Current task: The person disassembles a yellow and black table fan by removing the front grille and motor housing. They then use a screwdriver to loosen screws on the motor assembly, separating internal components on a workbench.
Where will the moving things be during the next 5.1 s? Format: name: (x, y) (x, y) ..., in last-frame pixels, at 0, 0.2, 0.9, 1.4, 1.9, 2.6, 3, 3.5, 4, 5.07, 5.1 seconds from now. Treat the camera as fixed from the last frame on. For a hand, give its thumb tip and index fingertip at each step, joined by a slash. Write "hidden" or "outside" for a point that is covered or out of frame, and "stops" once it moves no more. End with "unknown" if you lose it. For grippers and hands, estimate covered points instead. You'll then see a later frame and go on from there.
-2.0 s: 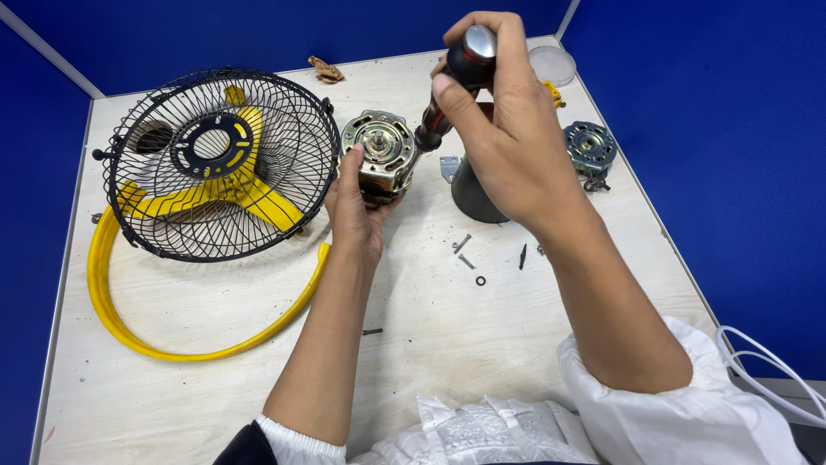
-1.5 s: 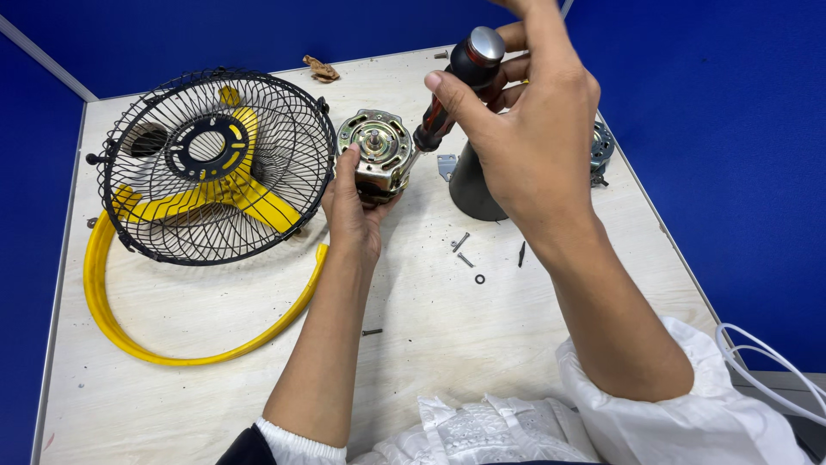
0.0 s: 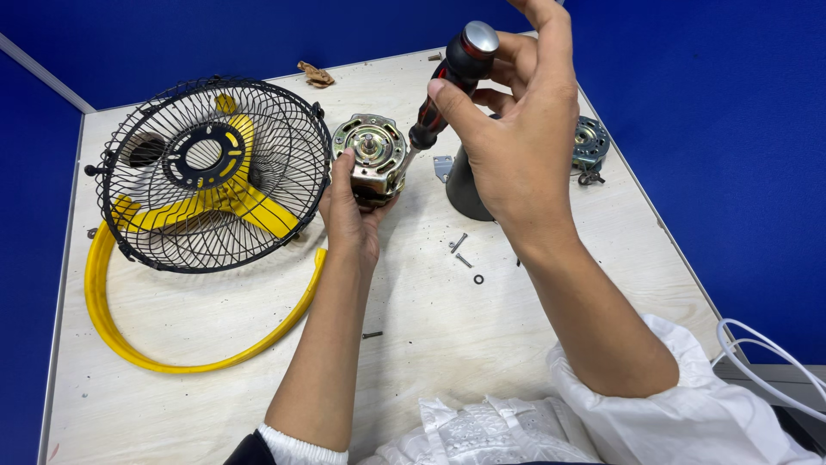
right hand: (436, 90)/(498, 3) (447, 82)/(474, 6) (425, 83)/(462, 44) (433, 76)/(474, 20) (425, 86)/(456, 25) (434, 68)/(465, 64) (443, 87)/(504, 8) (427, 67)/(474, 40) (427, 82)/(491, 21) (420, 63)/(430, 35) (419, 69)/(430, 39)

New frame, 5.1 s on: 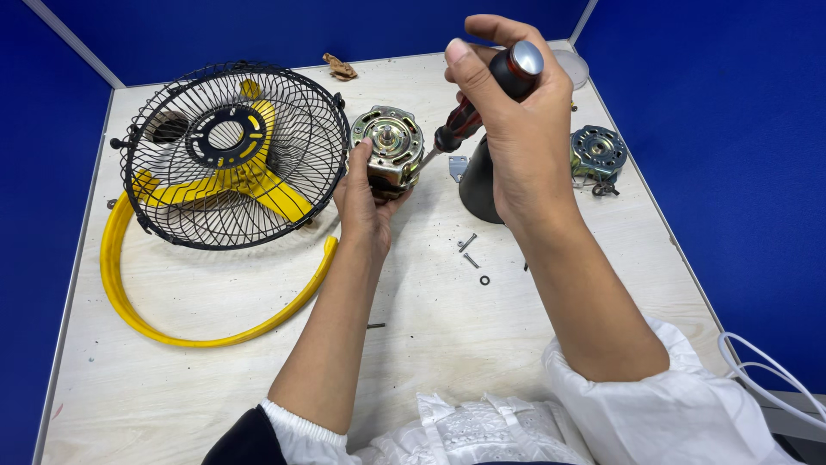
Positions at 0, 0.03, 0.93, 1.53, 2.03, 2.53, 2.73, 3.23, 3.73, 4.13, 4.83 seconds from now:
red and black screwdriver: (461, 123) (461, 122) (449, 270) (448, 290) (447, 283) (449, 278) stops
right hand: (454, 58)/(465, 31) (453, 63)/(465, 35) (410, 215)/(410, 175) (401, 240)/(406, 192) (404, 238)/(407, 197) (410, 232)/(408, 198) (410, 232)/(417, 179) (407, 228)/(415, 176) (406, 231)/(415, 175) (408, 232)/(406, 184) (408, 230)/(406, 183)

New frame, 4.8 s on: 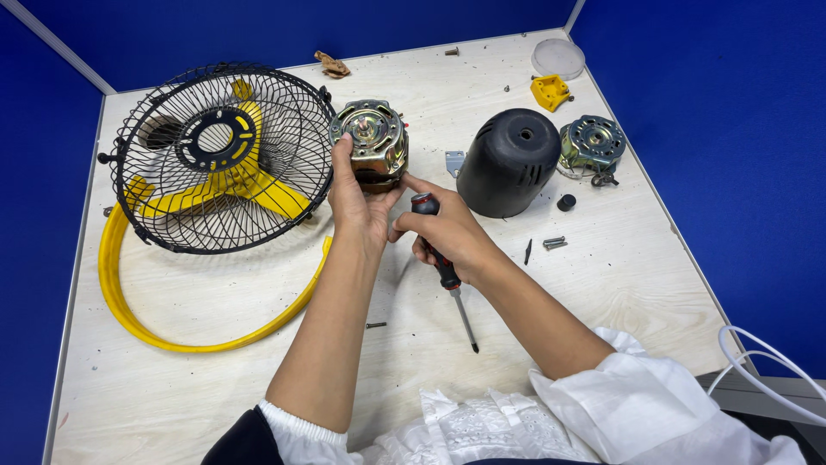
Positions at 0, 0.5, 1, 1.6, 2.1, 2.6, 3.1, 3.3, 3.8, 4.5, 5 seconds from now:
red and black screwdriver: (444, 267) (449, 265) (448, 266) (439, 212) (435, 215) (480, 260) (444, 249) (439, 242) (433, 238) (447, 228) (438, 230)
long silver screw: hidden hidden hidden hidden hidden hidden (399, 195) (405, 177) (404, 169) stops
left hand: (343, 138)/(364, 144) (342, 137)/(363, 147) (340, 138)/(363, 147) (340, 138)/(366, 145) (340, 141)/(364, 147) (339, 141)/(362, 152) (341, 144)/(372, 153) (343, 145)/(374, 154) (358, 143)/(367, 164) stops
right hand: (404, 226)/(400, 180) (406, 223)/(400, 185) (406, 223)/(403, 181) (402, 185)/(419, 188) (407, 190)/(418, 185) (430, 233)/(434, 221) (411, 185)/(412, 190) (410, 165)/(418, 177) (412, 166)/(412, 170) (419, 160)/(422, 164) (414, 164)/(416, 167)

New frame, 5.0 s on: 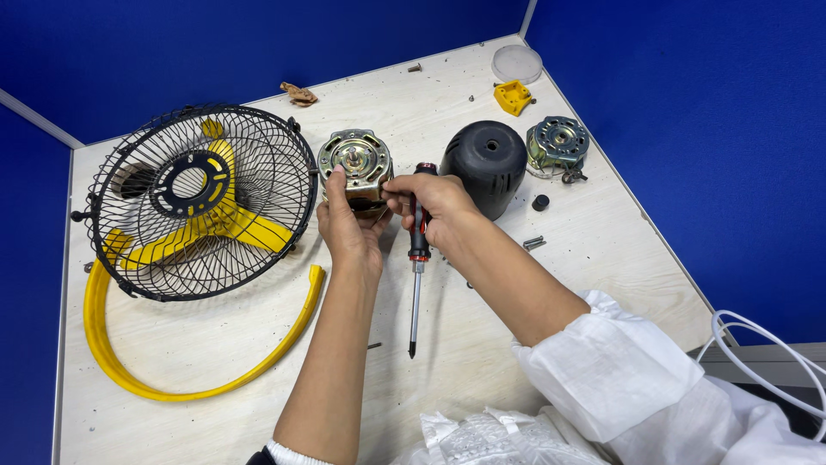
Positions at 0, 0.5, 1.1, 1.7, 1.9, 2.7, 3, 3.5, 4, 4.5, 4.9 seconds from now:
brass-colored fan motor with shaft: (356, 171) (359, 173) (365, 174) (360, 200) (346, 220) (363, 238) (362, 236) (365, 225) stops
red and black screwdriver: (419, 245) (433, 241) (469, 235) (514, 266) (519, 275) (512, 283) (528, 288) (519, 283) (491, 275) (473, 263) (455, 260)
long silver screw: (383, 191) (384, 194) (422, 199) (466, 229) (472, 261) (473, 274) stops
long silver screw: hidden hidden (450, 255) (450, 255) (450, 255) (450, 255) (450, 255) (450, 255) (453, 261) (412, 223) (389, 228)
left hand: (336, 170)/(343, 186) (337, 170)/(349, 185) (344, 169)/(349, 186) (313, 190)/(361, 193) (294, 212)/(347, 204) (328, 227)/(354, 239) (331, 222)/(355, 238) (340, 218)/(348, 217) (336, 217)/(356, 217) (319, 214)/(351, 213) (329, 209)/(359, 211)
right hand: (388, 185)/(390, 187) (384, 193)/(393, 191) (418, 182)/(424, 186) (467, 220)/(470, 221) (469, 248)/(478, 249) (472, 267)/(483, 263) (483, 260)/(492, 263) (471, 254)/(479, 256) (450, 253)/(466, 254) (417, 215)/(421, 218) (389, 215)/(401, 217)

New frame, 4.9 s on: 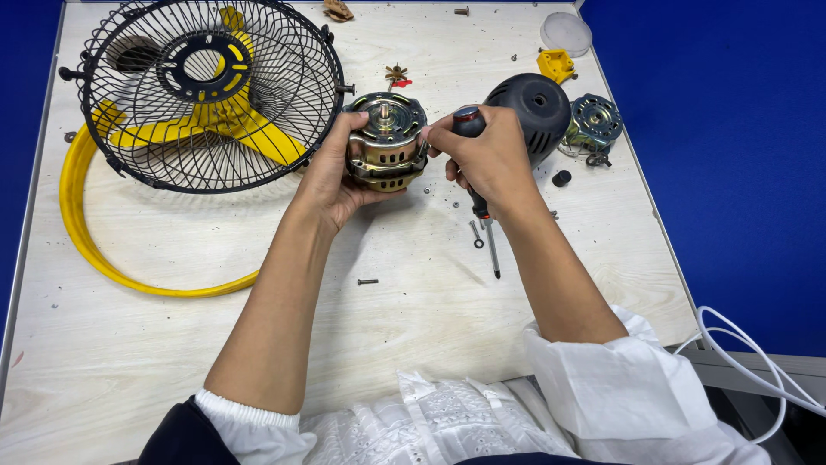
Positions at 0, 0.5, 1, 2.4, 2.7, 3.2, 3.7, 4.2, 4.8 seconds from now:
red and black screwdriver: (481, 196) (486, 196) (471, 194) (472, 228) (470, 244) (480, 190) (476, 191) (477, 198) (480, 222)
right hand: (425, 133)/(436, 139) (429, 132)/(440, 136) (418, 146)/(425, 146) (425, 175)/(422, 129) (422, 183)/(417, 156) (417, 145)/(428, 147) (424, 147)/(424, 141) (421, 156)/(426, 143) (420, 177)/(419, 145)

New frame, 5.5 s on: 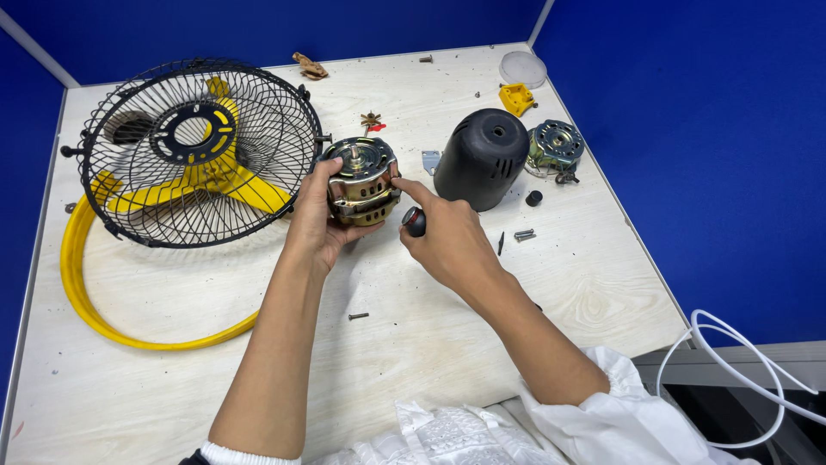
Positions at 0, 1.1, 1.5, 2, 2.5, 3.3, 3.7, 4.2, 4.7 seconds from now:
brass-colored fan motor with shaft: (360, 182) (358, 177) (360, 169) (377, 195) (371, 207) (376, 189) stops
red and black screwdriver: (465, 261) (573, 250) stops
small silver nut: (434, 235) (434, 235) (434, 235) (434, 235) (434, 235) (434, 235) (434, 235) (435, 239) (405, 193)
left hand: (337, 158)/(340, 165) (323, 162)/(335, 172) (314, 154)/(349, 169) (335, 175)/(373, 201) (330, 191)/(356, 205) (384, 207)/(376, 170) (379, 198)/(374, 172) (385, 199)/(380, 173) (382, 199)/(373, 174)
right hand: (403, 234)/(397, 179) (553, 236)/(568, 199) (550, 210)/(586, 172) (365, 239)/(409, 154) (359, 235)/(397, 176) (373, 220)/(395, 163) (443, 218)/(450, 197) (436, 240)/(439, 234) (412, 192)/(408, 187)

